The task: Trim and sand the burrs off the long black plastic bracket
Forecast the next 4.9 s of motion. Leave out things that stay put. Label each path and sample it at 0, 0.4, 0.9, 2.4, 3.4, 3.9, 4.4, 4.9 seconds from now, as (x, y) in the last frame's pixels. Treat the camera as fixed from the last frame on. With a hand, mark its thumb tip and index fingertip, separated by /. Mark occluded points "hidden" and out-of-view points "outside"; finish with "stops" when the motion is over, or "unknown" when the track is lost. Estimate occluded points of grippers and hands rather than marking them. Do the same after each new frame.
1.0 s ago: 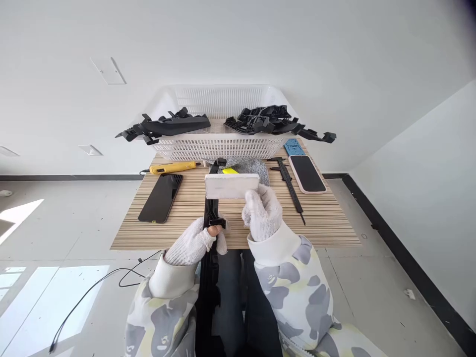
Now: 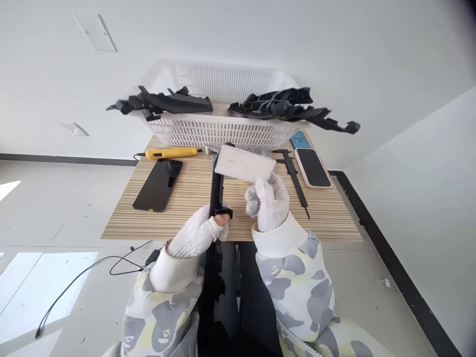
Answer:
white and grey sanding block: (244, 165) (251, 169) (248, 178) (242, 180) (236, 183) (233, 185) (222, 190) (239, 175)
left hand: (230, 215)/(226, 223) (230, 218)/(223, 237) (229, 218)/(221, 238) (227, 216)/(227, 229) (232, 212)/(231, 224) (229, 212)/(227, 223) (228, 212)/(227, 224) (228, 212)/(224, 225)
right hand: (257, 175)/(260, 178) (255, 170)/(254, 184) (254, 167)/(249, 184) (255, 175)/(250, 175) (236, 184)/(235, 174) (236, 189)/(234, 183) (234, 189)/(231, 185) (233, 192)/(242, 164)

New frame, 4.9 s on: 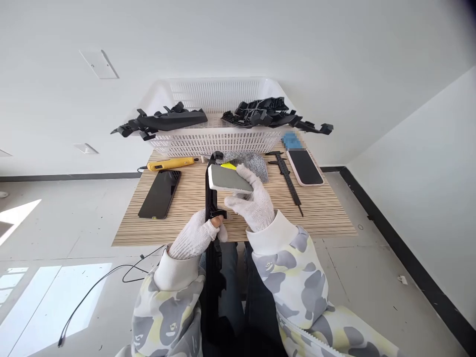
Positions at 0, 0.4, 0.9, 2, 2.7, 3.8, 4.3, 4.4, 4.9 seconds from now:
white and grey sanding block: (231, 179) (220, 190) (230, 188) (241, 169) (230, 191) (221, 189) (229, 179) (234, 176) (236, 178)
right hand: (224, 195)/(233, 169) (227, 185)/(236, 198) (231, 183)/(240, 196) (251, 174)/(251, 177) (250, 187)/(240, 181) (235, 187)/(238, 182) (240, 185)/(245, 181) (238, 187)/(243, 183) (236, 189)/(241, 185)

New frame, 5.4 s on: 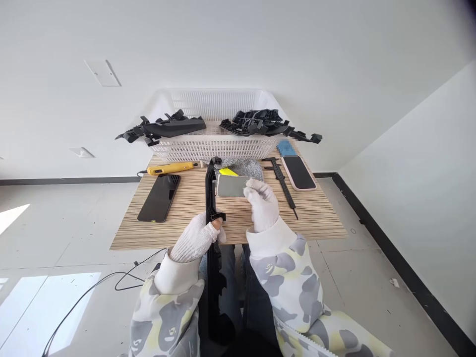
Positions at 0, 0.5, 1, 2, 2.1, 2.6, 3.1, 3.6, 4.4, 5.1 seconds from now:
long black plastic bracket: (213, 248) (214, 246) (202, 238) (212, 243) (213, 244) (213, 242) (214, 241) (214, 241) (214, 251) (213, 255)
white and grey sanding block: (236, 186) (233, 189) (237, 186) (246, 191) (266, 183) (264, 173) (228, 185) (228, 197) (228, 185) (226, 188)
left hand: (222, 216)/(223, 226) (221, 214)/(225, 224) (203, 201)/(208, 205) (215, 211)/(221, 213) (217, 212)/(225, 214) (216, 210)/(223, 214) (217, 211)/(222, 215) (221, 217)/(219, 230) (223, 215)/(222, 214) (222, 216)/(225, 209)
right hand: (237, 192)/(241, 189) (237, 192)/(241, 187) (245, 187)/(249, 185) (259, 188)/(261, 185) (272, 185)/(275, 180) (273, 171)/(273, 167) (233, 204)/(235, 183) (235, 191)/(238, 197) (233, 192)/(235, 195) (233, 191)/(236, 190)

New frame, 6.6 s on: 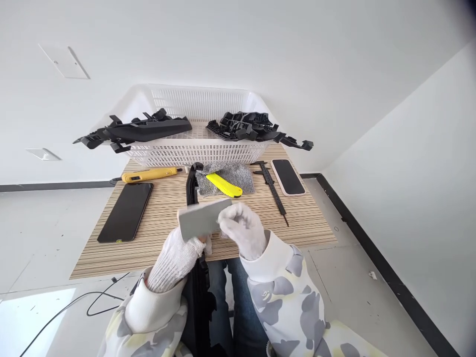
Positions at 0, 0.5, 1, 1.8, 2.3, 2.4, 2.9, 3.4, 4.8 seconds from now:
white and grey sanding block: (205, 219) (200, 223) (224, 198) (221, 192) (222, 195) (200, 221) (206, 210) (210, 208) (228, 209)
left hand: (209, 231)/(207, 242) (210, 231)/(206, 245) (210, 231)/(209, 239) (210, 230)/(211, 231) (209, 232)/(208, 237) (209, 233)/(208, 238) (210, 231)/(205, 247) (208, 228)/(208, 237) (211, 226)/(208, 243)
right hand: (220, 215)/(224, 214) (217, 213)/(222, 214) (225, 209)/(227, 206) (232, 210)/(229, 192) (223, 209)/(223, 204) (221, 211)/(220, 207) (223, 207)/(221, 211) (226, 202)/(225, 205) (232, 201)/(238, 200)

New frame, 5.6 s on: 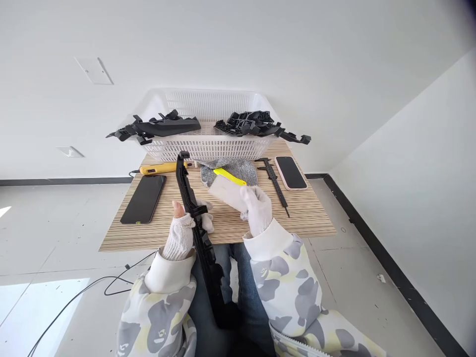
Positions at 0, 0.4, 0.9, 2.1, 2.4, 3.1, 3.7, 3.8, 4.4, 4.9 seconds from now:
long black plastic bracket: (203, 242) (203, 241) (204, 238) (186, 228) (188, 228) (196, 226) stops
white and grey sanding block: (229, 193) (216, 206) (216, 191) (224, 200) (224, 193) (213, 211) (215, 208) (214, 210) (214, 210) (226, 199)
left hand: (173, 197)/(209, 205) (184, 195)/(207, 209) (186, 196)/(207, 208) (154, 189)/(181, 196) (160, 189)/(184, 192) (184, 197)/(193, 189) (187, 199)/(194, 189) (187, 198)/(194, 190) (188, 199)/(196, 190) (189, 198)/(197, 192)
right hand: (230, 191)/(236, 202) (231, 193)/(233, 199) (233, 198)/(229, 191) (228, 201)/(230, 193) (230, 200)/(234, 196) (216, 207)/(220, 194) (215, 208)/(219, 196) (216, 207)/(221, 196) (213, 211)/(216, 189) (229, 197)/(232, 188)

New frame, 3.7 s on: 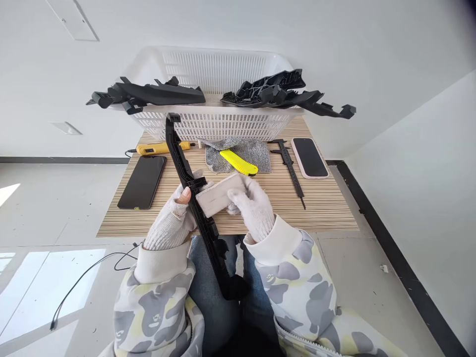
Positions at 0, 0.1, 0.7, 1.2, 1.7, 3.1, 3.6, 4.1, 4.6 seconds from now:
white and grey sanding block: (221, 195) (220, 198) (220, 197) (234, 186) (226, 193) (229, 191) (218, 227) (224, 214) (231, 207)
right hand: (221, 196)/(226, 182) (223, 194)/(228, 182) (220, 199)/(222, 174) (238, 184)/(241, 173) (234, 209)/(232, 190) (223, 212)/(235, 181) (218, 219)/(226, 218) (220, 209)/(234, 206) (228, 200)/(234, 188)

